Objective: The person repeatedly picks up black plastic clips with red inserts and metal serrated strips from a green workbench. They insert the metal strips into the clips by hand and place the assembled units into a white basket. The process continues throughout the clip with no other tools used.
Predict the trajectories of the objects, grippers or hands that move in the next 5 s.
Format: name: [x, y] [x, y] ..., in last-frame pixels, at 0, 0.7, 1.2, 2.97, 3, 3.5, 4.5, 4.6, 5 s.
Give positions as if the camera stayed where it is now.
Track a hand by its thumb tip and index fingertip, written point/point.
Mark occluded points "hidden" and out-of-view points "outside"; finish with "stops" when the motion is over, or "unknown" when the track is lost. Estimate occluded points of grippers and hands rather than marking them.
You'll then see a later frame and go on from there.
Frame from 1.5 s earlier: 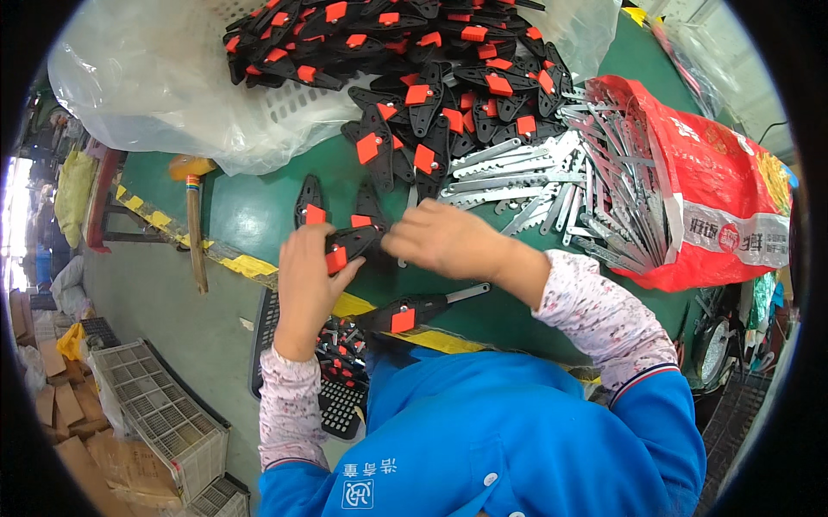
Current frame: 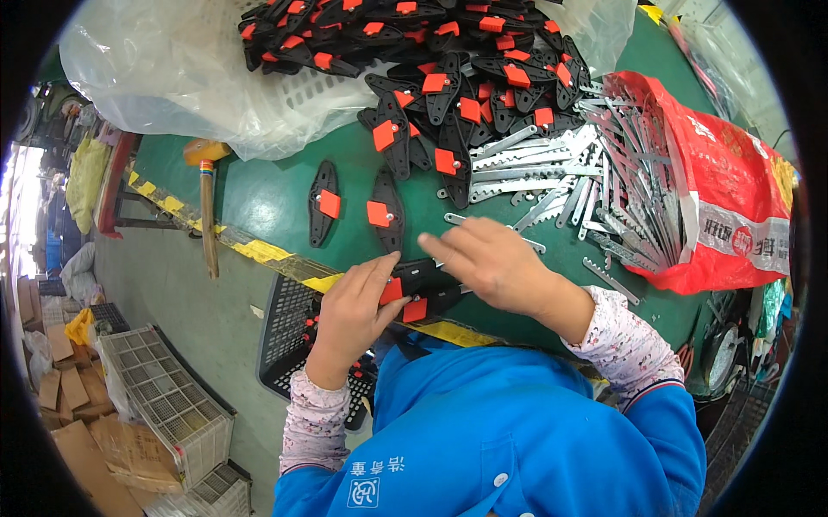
black clip with red insert: [404, 282] [433, 305] [419, 307] stops
black clip with red insert: [386, 211] [386, 211] [404, 216] [415, 259] [414, 258] [404, 277] stops
black clip with red insert: [453, 163] [453, 163] [453, 163] [453, 163] [453, 163] [441, 194] [384, 237] [384, 238] [409, 244]
serrated metal strip: [440, 264] [471, 289] [481, 280] stops
serrated metal strip: [497, 233] [497, 233] [471, 236] [463, 238] [461, 239] [449, 258] stops
serrated metal strip: hidden hidden hidden hidden hidden hidden [441, 213] [441, 214] [465, 222]
left hand: [400, 299]/[393, 253] [439, 321]/[429, 284] [375, 227]/[398, 195] [432, 285]/[407, 239] [429, 287]/[404, 240] [409, 266]/[415, 219] [387, 261]/[387, 206] [385, 261]/[387, 206] [402, 270]/[405, 212]
right hand: [457, 268]/[434, 241] [472, 303]/[477, 283] [493, 249]/[495, 239] [452, 234]/[434, 233] [454, 233]/[436, 231] [452, 232]/[459, 190] [457, 211]/[460, 202] [458, 213]/[461, 204] [474, 233]/[475, 211]

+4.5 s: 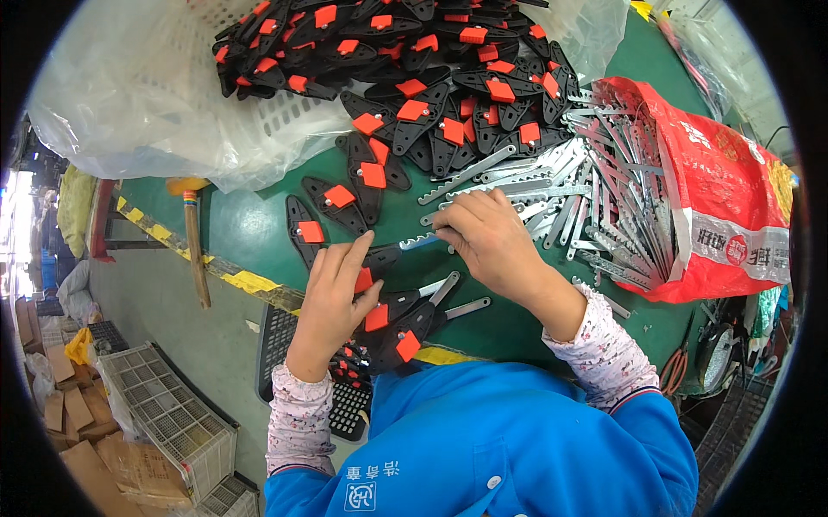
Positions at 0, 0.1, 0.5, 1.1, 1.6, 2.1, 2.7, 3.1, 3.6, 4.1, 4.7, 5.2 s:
black clip with red insert: [367, 269] [367, 269] [391, 276] [417, 307] [426, 308] hidden hidden hidden hidden hidden hidden hidden
black clip with red insert: [305, 233] [305, 233] [305, 233] [305, 233] [305, 233] [303, 233] [374, 281] [415, 291] [416, 312] [412, 321] stops
black clip with red insert: [335, 204] [335, 204] [335, 204] [335, 204] [335, 204] [335, 204] [335, 204] [335, 204] [335, 204] [335, 231] [377, 275] [379, 276]
black clip with red insert: [366, 178] [366, 178] [366, 178] [366, 178] [366, 178] [366, 178] [366, 178] [366, 178] [366, 178] [356, 198] [408, 218] [408, 218]
serrated metal strip: [424, 240] [424, 241] [449, 247] [452, 295] [469, 300] hidden hidden hidden hidden hidden hidden hidden
serrated metal strip: hidden hidden hidden [494, 228] [494, 228] [423, 255] [440, 257] [455, 280] [476, 293] stops
serrated metal strip: hidden hidden hidden hidden hidden hidden hidden hidden hidden [457, 215] [449, 240] [454, 243]
left hand: [373, 287]/[369, 235] [372, 287]/[369, 235] [388, 297]/[387, 242] [408, 328]/[415, 278] [436, 339]/[423, 286] [322, 242]/[283, 222] [375, 297]/[369, 252] [412, 309]/[403, 263] [413, 309]/[399, 273] [349, 246]/[325, 203] [370, 294]/[372, 247] [369, 293]/[373, 246]
right hand: [441, 237]/[443, 228] [442, 239]/[445, 229] [459, 257]/[459, 236] [451, 308]/[456, 289] [468, 271]/[469, 248] [456, 252]/[445, 244] [460, 264]/[462, 249] [458, 292]/[452, 267] [474, 175]/[472, 168] [475, 230]/[480, 215] [467, 247]/[473, 234] [473, 251]/[482, 239]

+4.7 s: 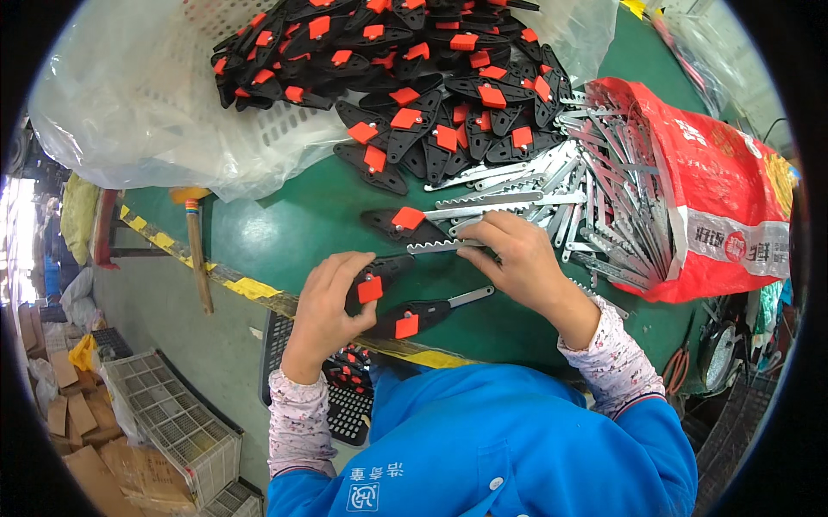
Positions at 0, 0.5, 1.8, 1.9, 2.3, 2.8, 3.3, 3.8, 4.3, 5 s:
black clip with red insert: [373, 280] [373, 281] [406, 302] stops
black clip with red insert: [404, 224] [404, 224] [388, 249] [374, 245] [376, 250] [401, 271] [394, 267] [398, 267] [409, 275] [383, 283]
black clip with red insert: [371, 167] [371, 167] [371, 167] [371, 167] [371, 167] [371, 167] [371, 167] [371, 167] [371, 167] [372, 217]
serrated metal strip: [442, 246] [447, 248] hidden hidden [466, 277] stops
serrated metal strip: hidden hidden hidden hidden [438, 202] [500, 219] [511, 228] [485, 242] [460, 269] [440, 255]
left hand: [368, 299]/[369, 253] [368, 298]/[370, 253] [375, 233]/[365, 210] [369, 234]/[347, 201] [383, 265]/[373, 211] [405, 295]/[405, 238] [399, 293]/[401, 235] [399, 292]/[407, 239] [415, 296]/[414, 253] [377, 235]/[361, 205]
right hand: [463, 252]/[468, 239] [468, 256]/[477, 243] [416, 293]/[396, 257] [424, 286]/[404, 247] [471, 212]/[471, 202] [482, 206]/[455, 210] [507, 209]/[483, 212] [492, 218]/[461, 210] [456, 235]/[462, 222] [472, 220]/[475, 209]

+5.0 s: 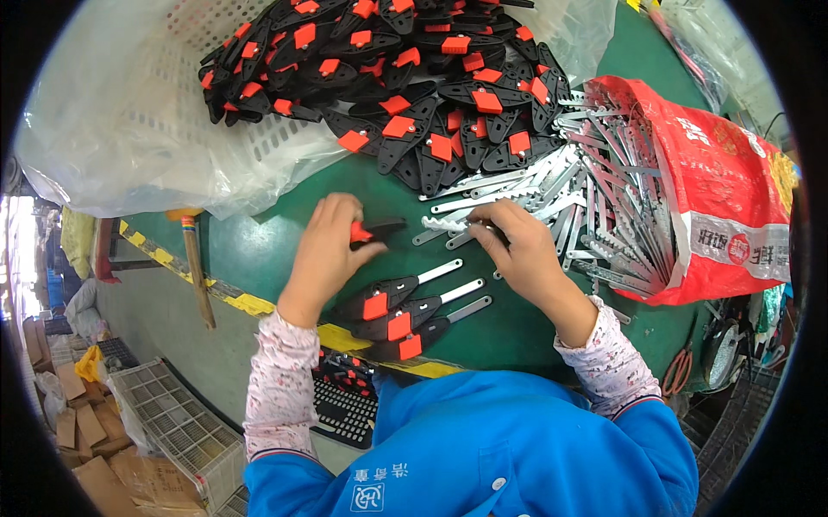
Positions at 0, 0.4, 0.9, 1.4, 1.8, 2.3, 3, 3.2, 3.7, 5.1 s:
black clip with red insert: [366, 233] [364, 256] [397, 274] [413, 276] hidden hidden hidden hidden hidden hidden
serrated metal strip: [450, 225] [431, 246] [431, 265] [459, 265] hidden hidden hidden hidden hidden hidden
bunch of black and red clips: hidden hidden hidden [452, 140] [452, 140] [438, 141] [390, 169] [400, 168] [399, 190] [381, 195]
left hand: [374, 247]/[357, 217] [356, 262]/[353, 240] [387, 290]/[402, 238] [396, 288]/[411, 241] [447, 336]/[422, 264] [390, 344]/[379, 308] [380, 257]/[336, 205] [384, 262]/[342, 210] [381, 267]/[322, 202] [280, 128]/[270, 104]
right hand: [470, 230]/[473, 218] [446, 252]/[455, 244] [461, 278]/[451, 263] [454, 276]/[463, 250] [421, 314]/[426, 273] [435, 170]/[440, 128] [447, 102]/[475, 55] [505, 75]/[541, 57] [434, 109]/[452, 78] [415, 95]/[418, 58]

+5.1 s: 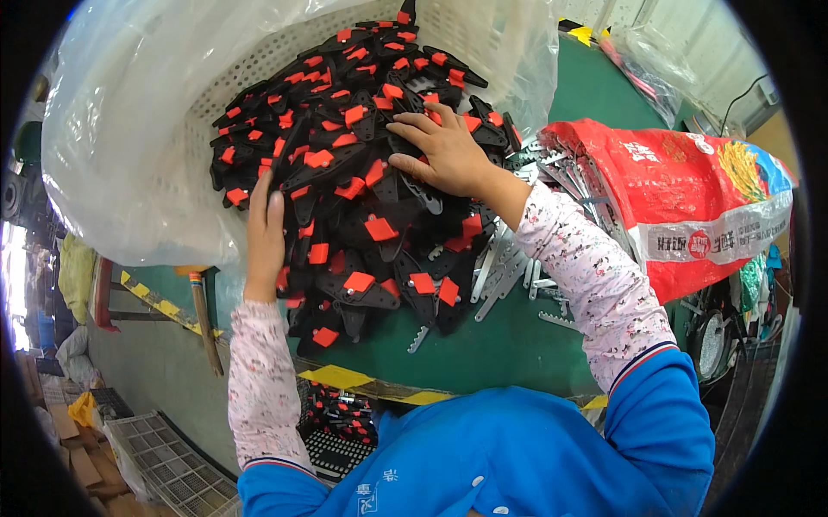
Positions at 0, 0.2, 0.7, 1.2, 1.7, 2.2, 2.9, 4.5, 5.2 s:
black clip with red insert: hidden hidden [443, 308] [443, 308] [443, 308] [443, 308] [443, 308] [450, 391] [445, 407]
serrated metal strip: hidden hidden hidden hidden hidden hidden hidden [495, 366] [495, 384]
bunch of serrated metal strips: hidden [575, 198] [567, 212] [581, 204] [571, 194] [552, 269] [499, 301] [514, 306] [514, 306]
left hand: [279, 196]/[267, 174] [309, 279]/[270, 248] [315, 324]/[277, 303] [312, 340]/[283, 326] [311, 340]/[290, 328] [310, 339]/[290, 326] [346, 347]/[321, 330] [452, 404]/[450, 367] [433, 372]/[422, 354]
right hand: [391, 165]/[392, 130] [406, 181]/[399, 153] [551, 182]/[570, 146] [583, 213]/[603, 170] [567, 204]/[576, 172] [536, 274]/[542, 256] [488, 329]/[479, 309] [492, 374]/[502, 356] [516, 353]/[517, 351]

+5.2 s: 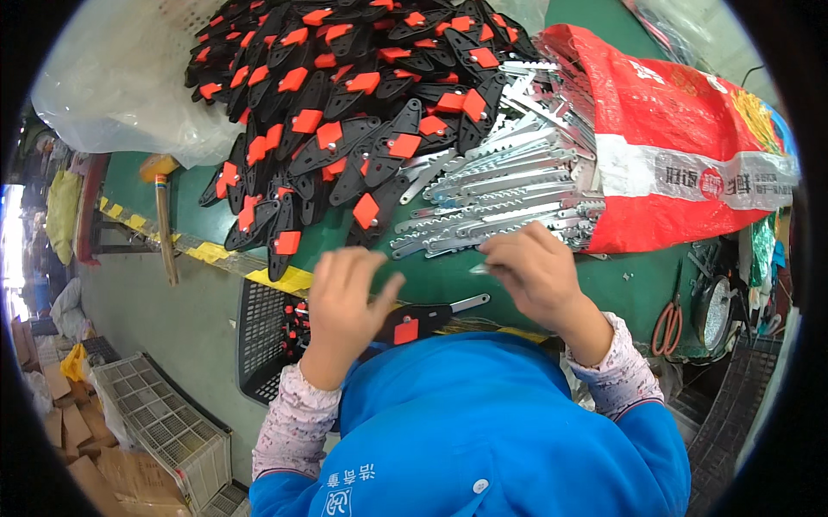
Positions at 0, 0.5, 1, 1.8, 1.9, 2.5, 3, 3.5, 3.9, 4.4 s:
black clip with red insert: [370, 215] [360, 234] [376, 265] [386, 284] [378, 274] [395, 290] [390, 298] [382, 299] stops
black clip with red insert: [283, 240] [283, 240] [283, 240] [283, 240] [283, 240] [283, 240] [283, 240] [288, 239] [314, 258] [333, 248]
serrated metal strip: [483, 269] [464, 252] [465, 255] [440, 276] [460, 257] [464, 277] [456, 283] [445, 278] stops
left hand: [397, 282]/[383, 254] [353, 242]/[338, 226] [356, 269]/[391, 239] [368, 301]/[379, 253] [363, 298]/[370, 249] [387, 313]/[391, 259] [401, 320]/[394, 271] [308, 252]/[266, 225] [302, 262]/[313, 220] [338, 276]/[326, 237]
right hand: [496, 266]/[497, 260] [495, 261]/[496, 246] [496, 270]/[499, 252] [477, 282]/[478, 267] [488, 272]/[490, 255] [475, 287]/[476, 272] [493, 274]/[487, 255] [471, 265]/[465, 252] [464, 272]/[455, 254] [457, 270]/[446, 250]

